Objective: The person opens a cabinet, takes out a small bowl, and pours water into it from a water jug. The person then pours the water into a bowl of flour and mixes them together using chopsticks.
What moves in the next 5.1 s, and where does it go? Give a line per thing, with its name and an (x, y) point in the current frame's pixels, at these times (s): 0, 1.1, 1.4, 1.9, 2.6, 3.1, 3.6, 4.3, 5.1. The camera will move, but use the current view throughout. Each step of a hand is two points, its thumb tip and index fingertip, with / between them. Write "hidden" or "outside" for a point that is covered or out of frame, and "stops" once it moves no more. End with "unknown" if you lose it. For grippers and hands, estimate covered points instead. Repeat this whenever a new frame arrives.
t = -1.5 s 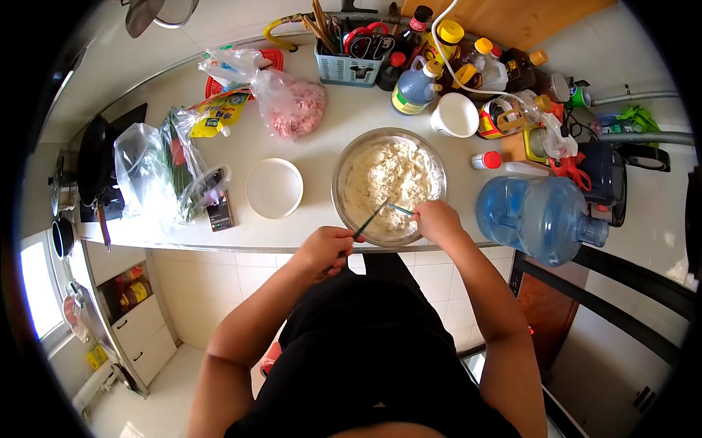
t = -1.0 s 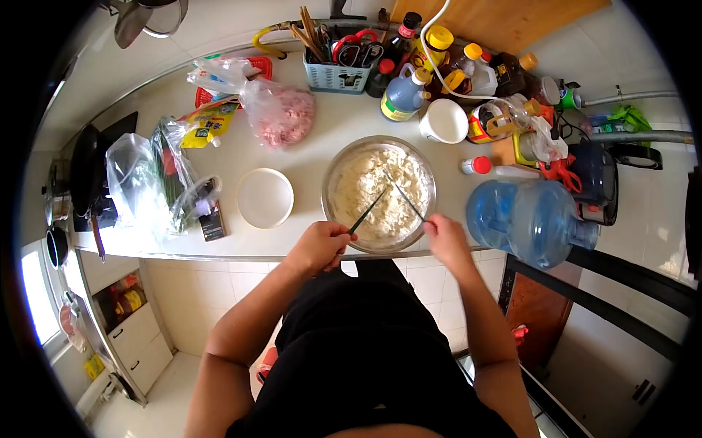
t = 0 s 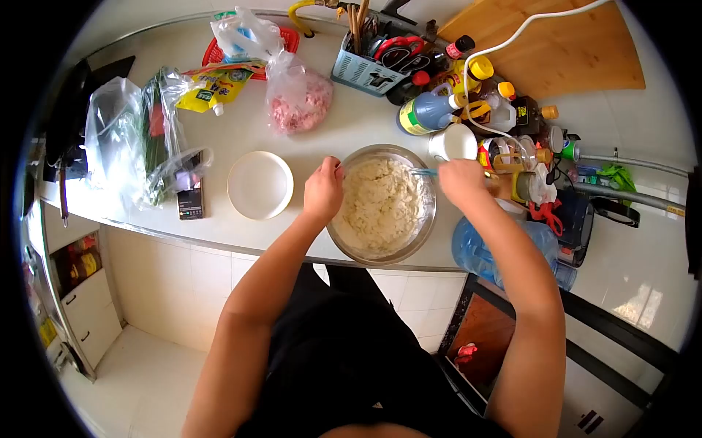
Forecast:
pair of teal chopsticks: (429, 172) (391, 150) (392, 150) (439, 218) (440, 190) (420, 250) (422, 234) (395, 253) (416, 247)
left hand: (339, 170)/(335, 163) (341, 172)/(344, 161) (339, 170)/(341, 158) (339, 179)/(340, 166) (338, 180)/(342, 166) (338, 183)/(339, 171) (338, 188)/(338, 173) (336, 192)/(335, 176) (339, 198)/(334, 179)
right hand: (448, 175)/(449, 180) (408, 153)/(410, 157) (412, 147)/(413, 150) (446, 220)/(456, 222) (461, 187)/(462, 192) (429, 256)/(440, 262) (428, 240)/(434, 248) (406, 260)/(408, 265) (419, 250)/(424, 254)

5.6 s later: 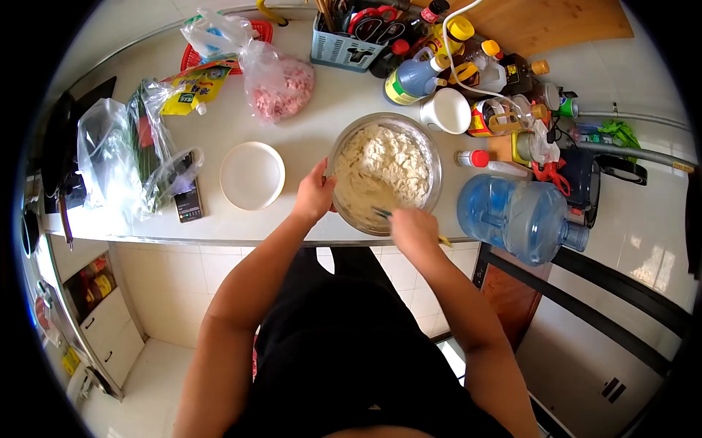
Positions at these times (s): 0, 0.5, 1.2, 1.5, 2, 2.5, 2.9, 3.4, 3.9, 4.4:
pair of teal chopsticks: (386, 214) (401, 223) (384, 231) (370, 221) (373, 206) (385, 235) (385, 235) (403, 216) (422, 224) (447, 175)
left hand: (335, 177)/(331, 158) (335, 179)/(331, 162) (332, 181)/(332, 169) (337, 189)/(336, 178) (337, 199)/(339, 191) (339, 204)/(340, 206) (340, 202)/(341, 206) (338, 203)/(340, 206) (339, 202)/(338, 208) (340, 190)/(332, 192)
right hand: (399, 219)/(401, 223) (414, 233)/(414, 237) (400, 241)/(400, 245) (381, 234)/(382, 238) (384, 213)/(385, 215) (393, 243)/(395, 254) (389, 244)/(397, 256) (412, 228)/(416, 233) (436, 234)/(436, 237) (465, 179)/(466, 182)

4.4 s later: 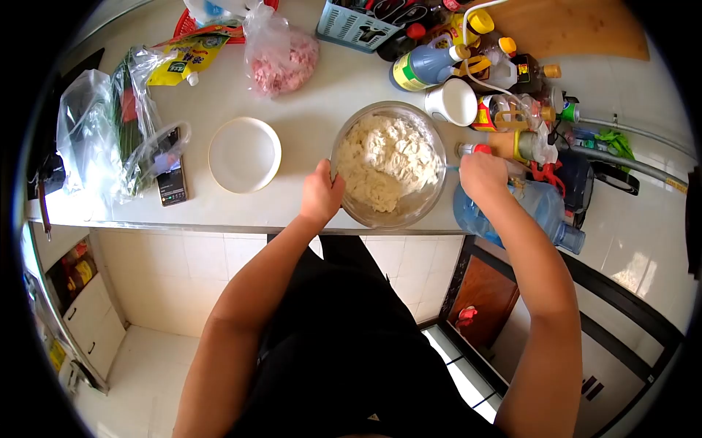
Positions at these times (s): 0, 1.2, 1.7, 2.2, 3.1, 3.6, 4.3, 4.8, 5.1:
pair of teal chopsticks: (452, 168) (443, 145) (391, 109) (409, 110) (387, 148) (414, 107) (366, 135) (430, 185) (395, 165)
right hand: (470, 174)/(470, 176) (455, 150)/(467, 154) (413, 103)/(416, 107) (423, 111)/(434, 109) (400, 152)/(411, 162) (371, 142)/(373, 145) (384, 123)/(385, 126) (437, 193)/(444, 201) (401, 176)/(407, 173)

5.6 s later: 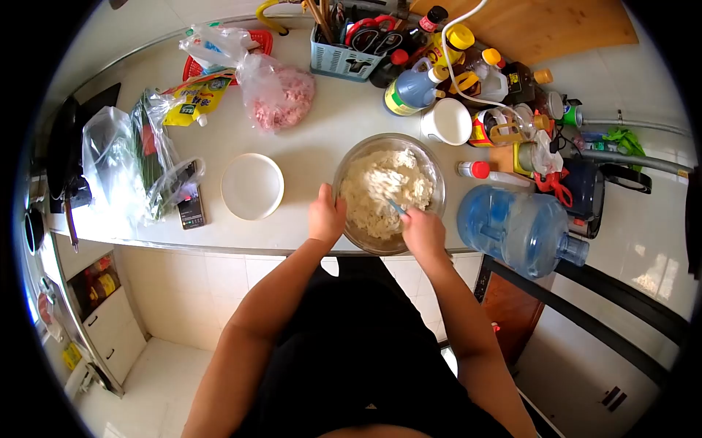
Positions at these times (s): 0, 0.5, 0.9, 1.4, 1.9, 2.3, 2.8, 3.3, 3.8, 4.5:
pair of teal chopsticks: (397, 207) (390, 197) (383, 190) (404, 180) (380, 208) (379, 203) (411, 189) (401, 216) (382, 199) (383, 201)
left hand: (338, 199)/(331, 197) (331, 191)/(326, 189) (324, 185)/(319, 183) (325, 185)/(320, 181) (327, 185)/(323, 181) (326, 185)/(323, 180) (325, 189)/(321, 184) (326, 189)/(322, 185) (324, 188)/(320, 184) (332, 180)/(324, 189)
right hand: (404, 216)/(410, 219) (395, 201)/(401, 209) (387, 195)/(395, 203) (408, 188)/(413, 194) (383, 211)/(391, 217) (387, 205)/(391, 210) (405, 193)/(413, 199) (404, 219)/(406, 224) (380, 203)/(386, 206) (378, 204)/(387, 209)

